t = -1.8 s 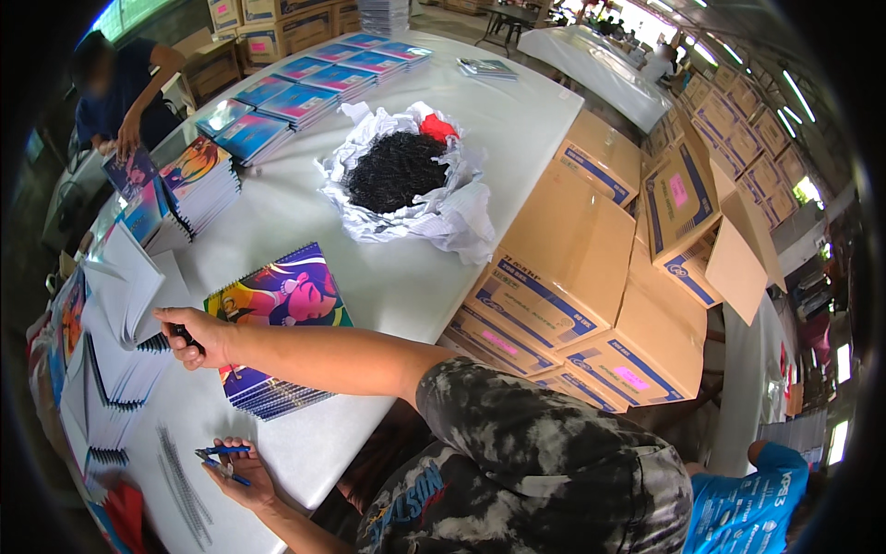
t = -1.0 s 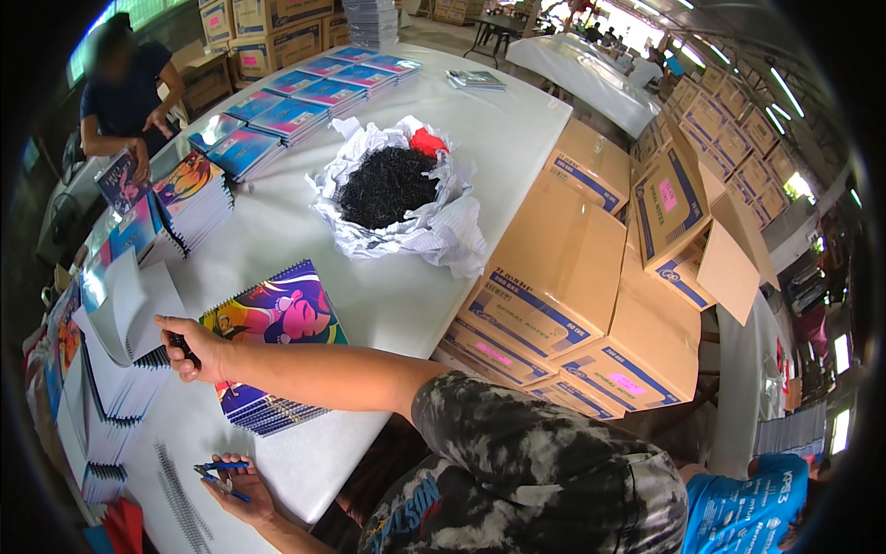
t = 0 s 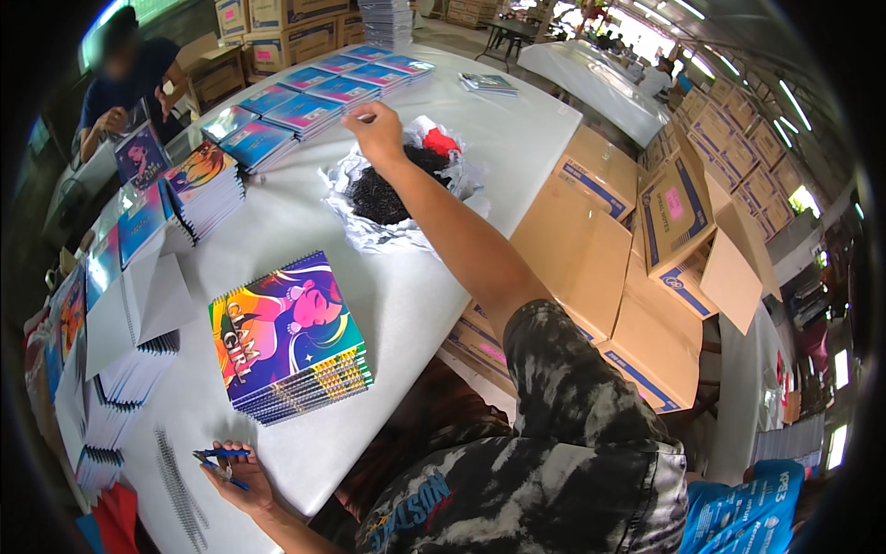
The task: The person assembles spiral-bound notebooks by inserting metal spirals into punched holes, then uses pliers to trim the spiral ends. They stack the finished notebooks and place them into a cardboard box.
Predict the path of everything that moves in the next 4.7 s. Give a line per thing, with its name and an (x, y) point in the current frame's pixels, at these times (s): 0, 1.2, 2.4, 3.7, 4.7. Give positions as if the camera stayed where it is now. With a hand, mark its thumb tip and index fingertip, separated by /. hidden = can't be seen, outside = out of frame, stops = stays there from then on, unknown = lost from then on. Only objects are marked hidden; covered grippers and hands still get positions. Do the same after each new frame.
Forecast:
right hand: (342, 120)/(351, 118) (214, 284)/(207, 275) (262, 419)/(239, 403) stops

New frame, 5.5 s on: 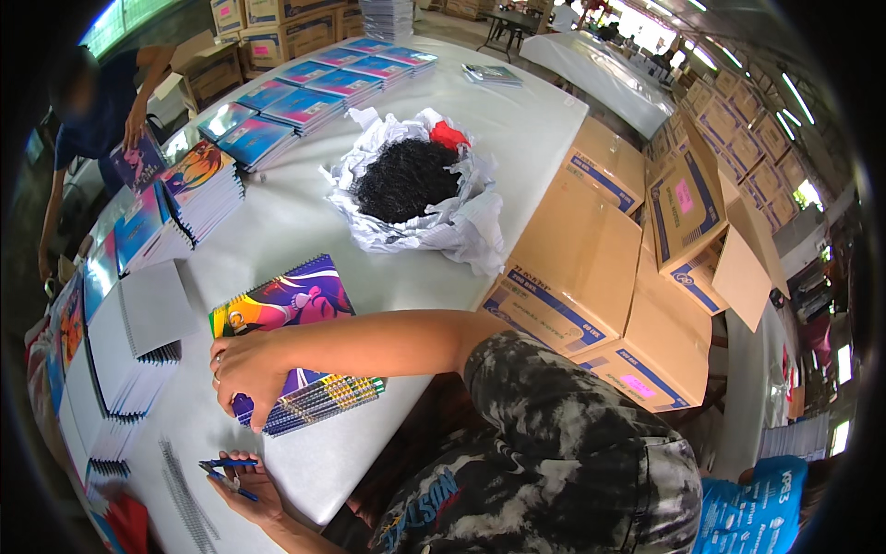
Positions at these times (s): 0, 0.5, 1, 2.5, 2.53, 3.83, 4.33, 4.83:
blue-handled pliers: (227, 475) (227, 477) (226, 476) (231, 475) (233, 478) (280, 455) (286, 455) (291, 455)
stack of Glam Girl spiral notebooks: (295, 341) (294, 342) (294, 341) (293, 345) (289, 352) (290, 365) (289, 369) (290, 372)
left hand: (210, 475)/(225, 452) (210, 476)/(225, 454) (209, 475)/(221, 452) (209, 475)/(225, 454) (210, 475)/(226, 454) (252, 455)/(292, 431) (260, 452)/(300, 431) (268, 450)/(300, 438)
right hand: (265, 430)/(241, 415) (267, 431)/(243, 415) (266, 429)/(242, 416) (270, 426)/(242, 410) (269, 425)/(241, 410) (269, 409)/(243, 404) stops

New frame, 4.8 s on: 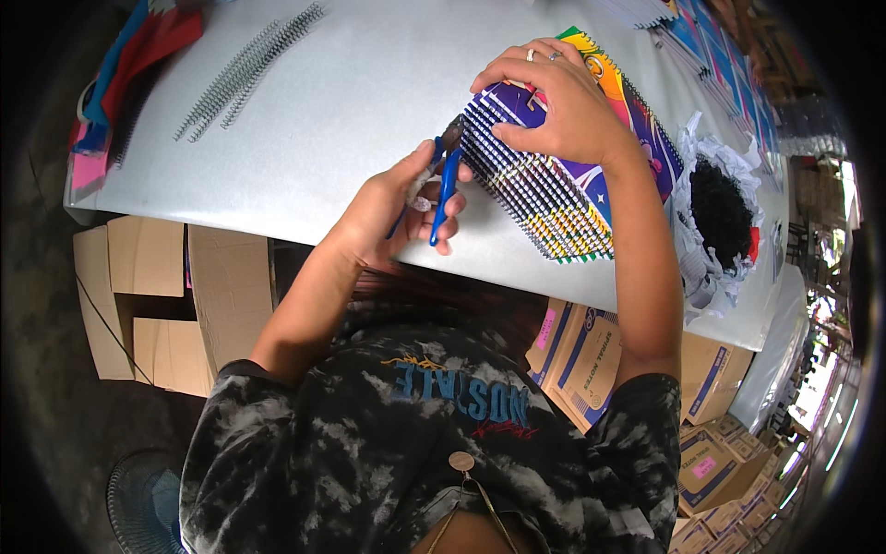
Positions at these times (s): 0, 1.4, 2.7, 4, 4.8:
blue-handled pliers: (438, 177) (424, 186) (429, 159) (409, 183) (369, 133)
left hand: (436, 145)/(462, 180) (409, 146)/(457, 185) (420, 165)/(412, 187) (396, 146)/(425, 177) (360, 163)/(346, 127)

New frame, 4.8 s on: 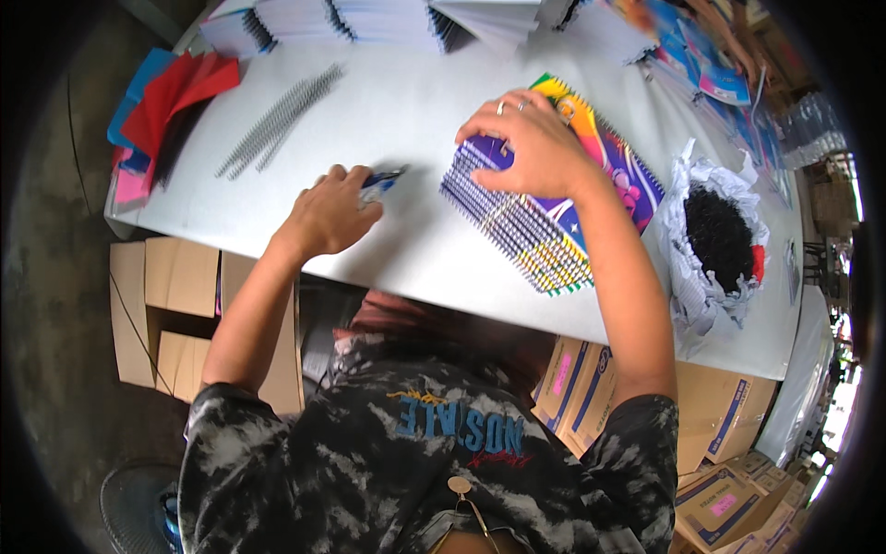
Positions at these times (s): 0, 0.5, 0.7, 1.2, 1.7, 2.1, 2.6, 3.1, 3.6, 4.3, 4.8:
blue-handled pliers: (379, 181) (359, 167) stops
stack of Glam Girl spiral notebooks: (554, 188) (553, 179) (553, 179) (553, 179) (555, 184) (562, 159) (552, 117) (551, 116) (549, 116) (535, 97) (529, 59)
left hand: (375, 208)/(364, 177) (453, 102)/(455, 79) (483, 54)/(492, 54) outside (455, 216)/(435, 185) (491, 165)/(505, 149) (486, 83)/(509, 88) (476, 80)/(508, 87) (480, 80)/(505, 80) (463, 155)/(473, 102) (458, 120)/(442, 80)
right hand: (479, 174)/(471, 142) (625, 76)/(610, 30) (725, 130)/(723, 100) (718, 210)/(719, 191) (668, 189)/(628, 173) (671, 190)/(617, 166) (618, 170)/(586, 138) (569, 195)/(594, 158) (536, 201)/(593, 163) (535, 180)/(575, 142) (528, 133)/(577, 96)

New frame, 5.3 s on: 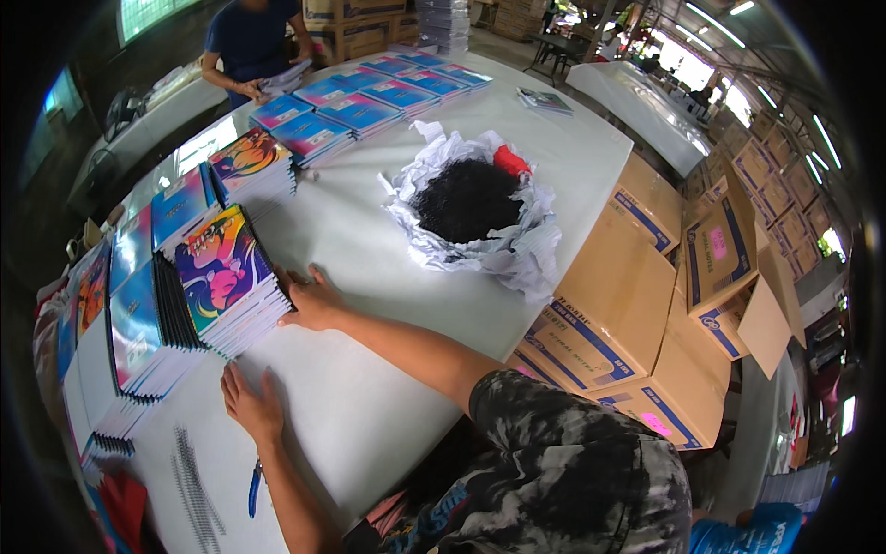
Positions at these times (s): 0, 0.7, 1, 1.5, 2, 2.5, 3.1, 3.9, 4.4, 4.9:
stack of Glam Girl spiral notebooks: (230, 280) (222, 270) (214, 273) (212, 276) (210, 282) stops
left hand: (264, 376)/(230, 364) (272, 373)/(242, 361) (269, 370)/(241, 356) (263, 374)/(238, 359) (270, 369)/(245, 353) (268, 374)/(240, 359) (262, 375)/(230, 356) (278, 402)/(274, 385) (247, 379)/(264, 370) (262, 387)/(275, 363)
right hand: (282, 323)/(279, 266) (273, 314)/(266, 258) (267, 314)/(259, 264) (222, 227)/(213, 226) (289, 215)/(282, 216) (243, 258)/(237, 245) (280, 415)/(249, 373) (258, 376)/(275, 407) (249, 395)/(253, 403) (275, 456)/(231, 413)

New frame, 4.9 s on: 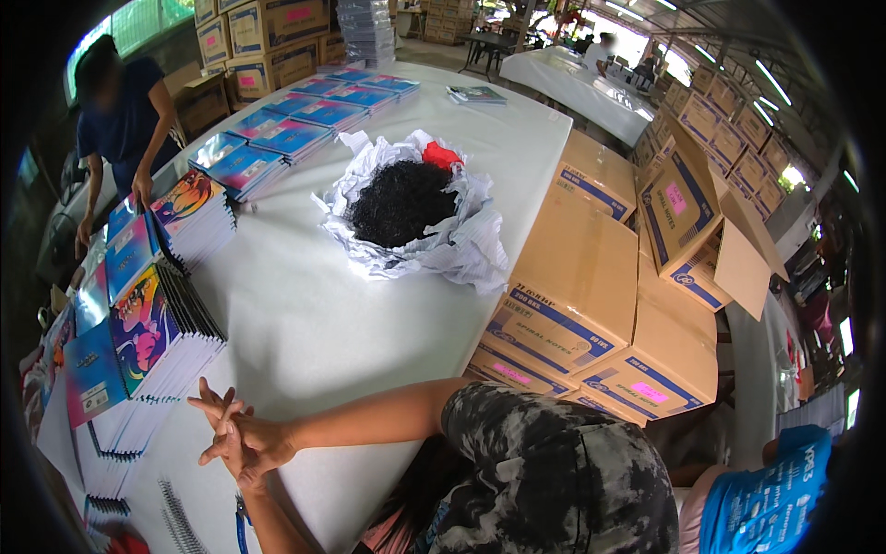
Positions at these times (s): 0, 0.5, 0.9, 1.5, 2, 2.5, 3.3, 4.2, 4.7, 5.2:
left hand: (224, 425)/(234, 400) (217, 412)/(238, 412) (229, 410)/(230, 391) (232, 406)/(223, 382) (239, 415)/(201, 385) (248, 424)/(199, 394) (207, 417)/(168, 425) (213, 406)/(211, 406) (224, 409)/(228, 407) (229, 402)/(224, 395)
right hand: (249, 493)/(202, 456) (274, 501)/(197, 444) unknown

